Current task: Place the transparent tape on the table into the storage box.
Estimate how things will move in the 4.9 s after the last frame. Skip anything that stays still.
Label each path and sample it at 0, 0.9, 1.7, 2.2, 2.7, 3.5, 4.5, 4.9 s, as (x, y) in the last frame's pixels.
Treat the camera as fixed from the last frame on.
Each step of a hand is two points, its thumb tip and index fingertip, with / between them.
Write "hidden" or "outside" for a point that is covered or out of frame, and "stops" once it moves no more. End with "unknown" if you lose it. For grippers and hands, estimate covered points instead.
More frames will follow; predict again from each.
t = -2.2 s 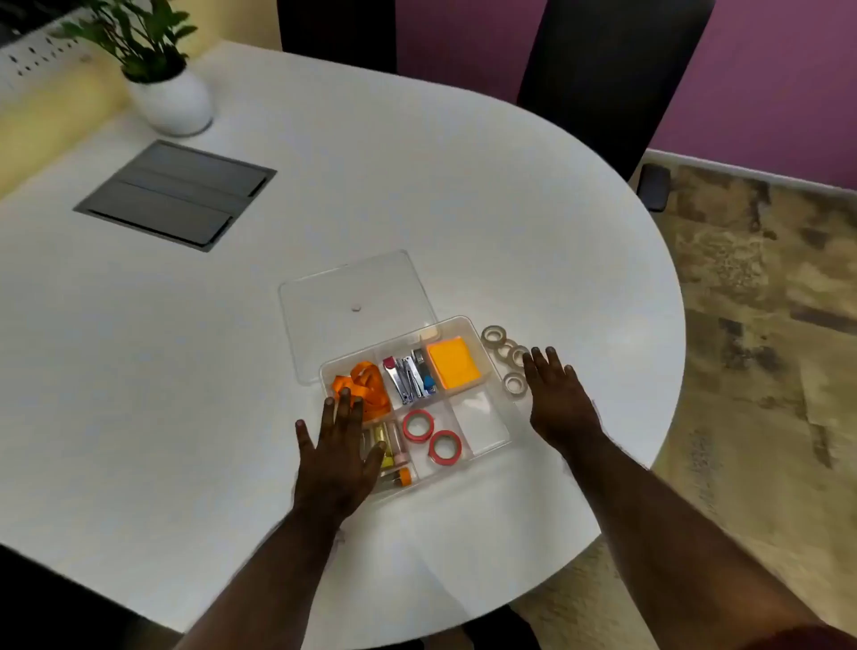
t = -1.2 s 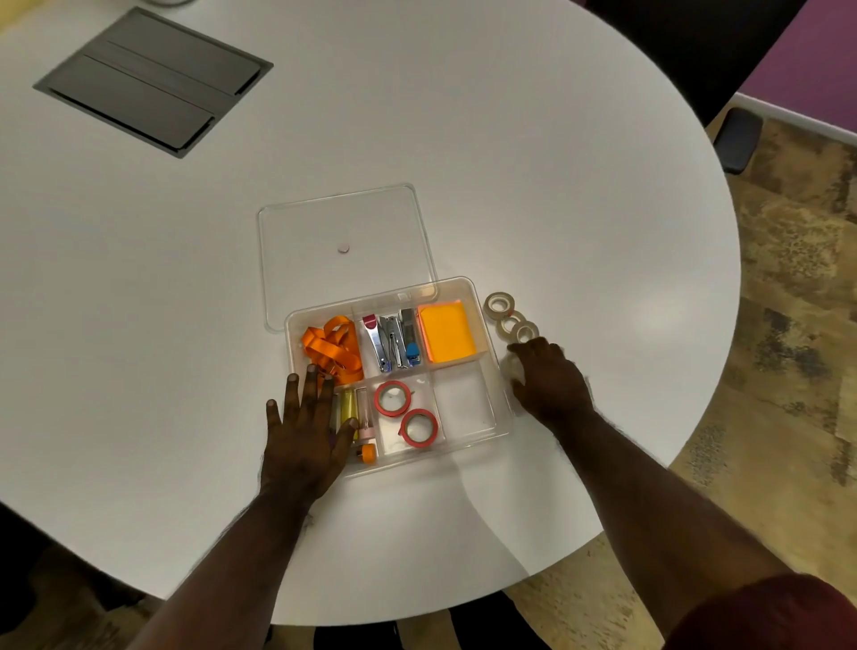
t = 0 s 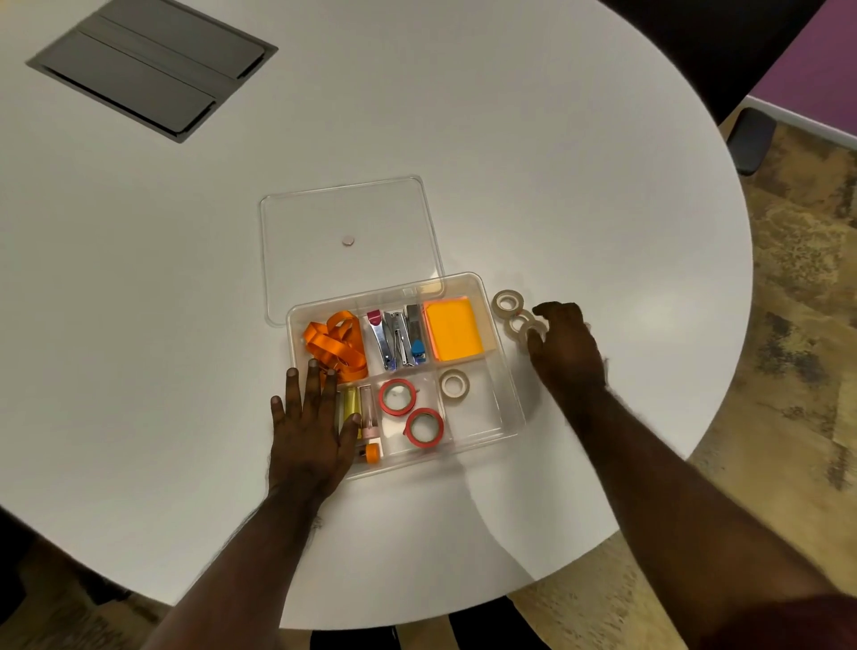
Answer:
transparent tape roll: (534, 330) (499, 332) (479, 390) stops
transparent tape roll: (508, 304) (508, 304) (508, 304) (505, 303) (511, 300) (465, 416) stops
right hand: (535, 335)/(539, 315) (486, 362)/(497, 323) (489, 360)/(491, 334) (517, 314)/(517, 299) (513, 310)/(525, 303) (467, 437)/(462, 396) (531, 335)/(520, 318) (504, 352)/(505, 310)

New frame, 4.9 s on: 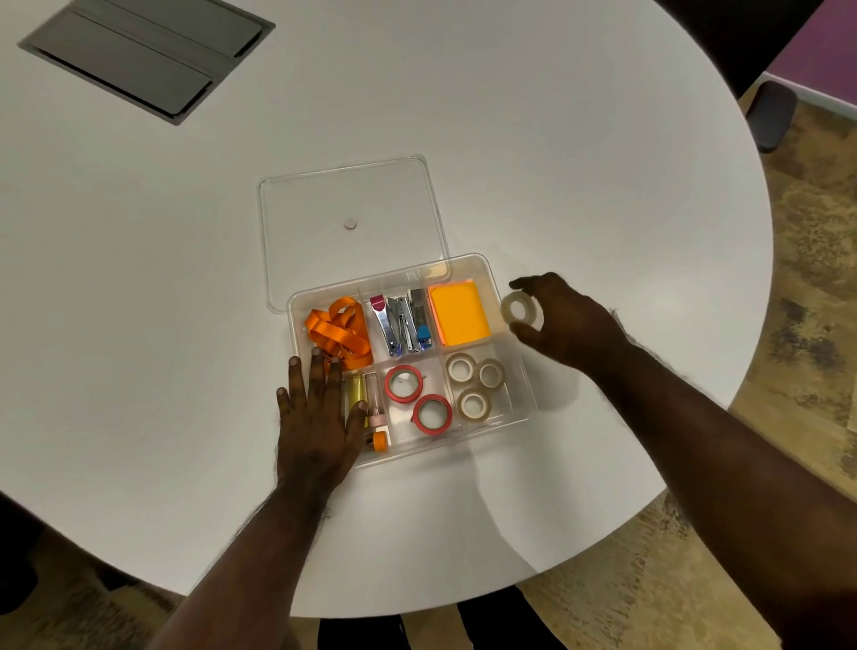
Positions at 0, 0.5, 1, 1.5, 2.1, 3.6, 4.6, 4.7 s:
transparent tape roll: (490, 374) (490, 374) hidden hidden hidden hidden (471, 402) (472, 401)
transparent tape roll: (520, 310) (506, 330) (494, 350) (484, 366) (461, 363) stops
right hand: (512, 336)/(513, 293) (488, 409)/(493, 374) (502, 377)/(494, 366) (497, 357)/(496, 353) (475, 353)/(481, 358) (505, 387)/(499, 385) (481, 387)/(488, 378) (479, 388)/(486, 380)

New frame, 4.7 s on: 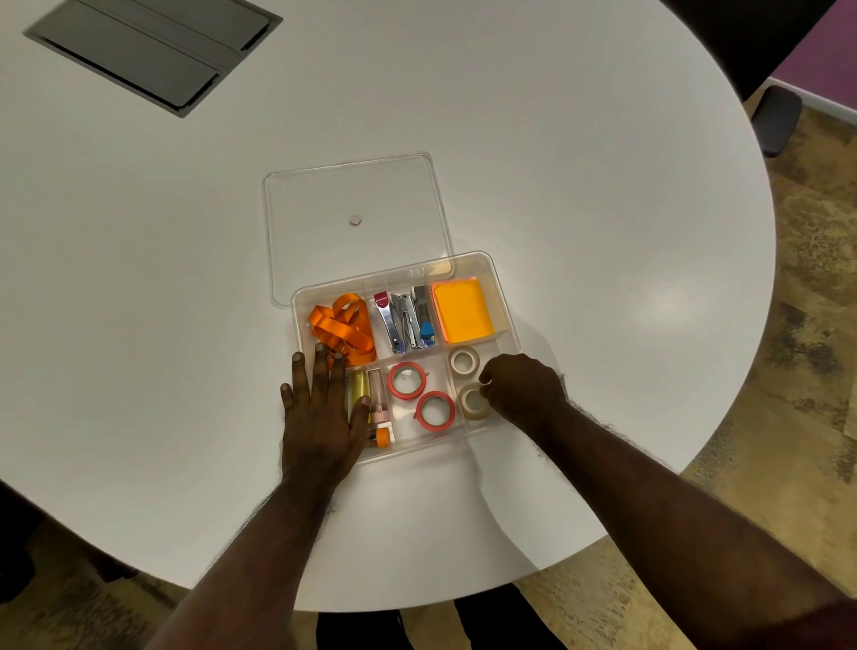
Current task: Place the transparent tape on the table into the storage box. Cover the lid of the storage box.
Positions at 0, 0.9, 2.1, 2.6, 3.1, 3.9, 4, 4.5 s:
clear plastic lid: (356, 224) (356, 224) (356, 224) (351, 220) (344, 196) (390, 294) (401, 307) (414, 364)
left hand: (365, 398)/(337, 355) (364, 399)/(336, 355) (313, 330)/(282, 288) (260, 289)/(265, 296) (257, 257)/(258, 254) (243, 280)/(259, 269) (256, 298)/(269, 282) (304, 354)/(297, 337)
right hand: (481, 387)/(488, 378) (506, 400)/(499, 397) (470, 260)/(477, 237) (427, 226)/(450, 248) (443, 212)/(443, 204) (517, 210)/(506, 187) (523, 225)/(512, 207) (503, 300)/(510, 299)

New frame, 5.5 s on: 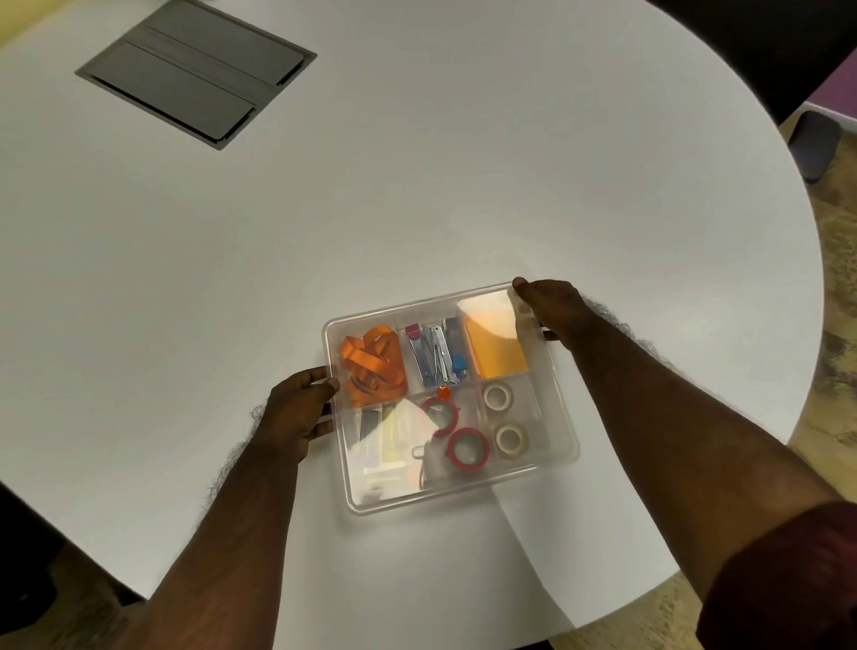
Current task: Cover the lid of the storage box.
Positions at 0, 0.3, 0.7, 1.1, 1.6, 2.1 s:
clear plastic lid: (445, 394) (445, 392) (445, 393) (446, 395) (447, 398) (502, 394)
clear compartment storage box: (445, 397) (445, 397) (445, 397) (445, 398) (446, 398) (496, 392)
left hand: (334, 378)/(337, 368) (337, 375)/(339, 365) (332, 383)/(340, 377) (357, 507)/(353, 467) (356, 505)/(352, 479) (385, 459)/(388, 439)
right hand: (516, 278)/(518, 300) (512, 285)/(521, 303) (531, 309)/(525, 318) (562, 454)/(555, 425) (562, 452)/(563, 437) (602, 477)/(601, 466)

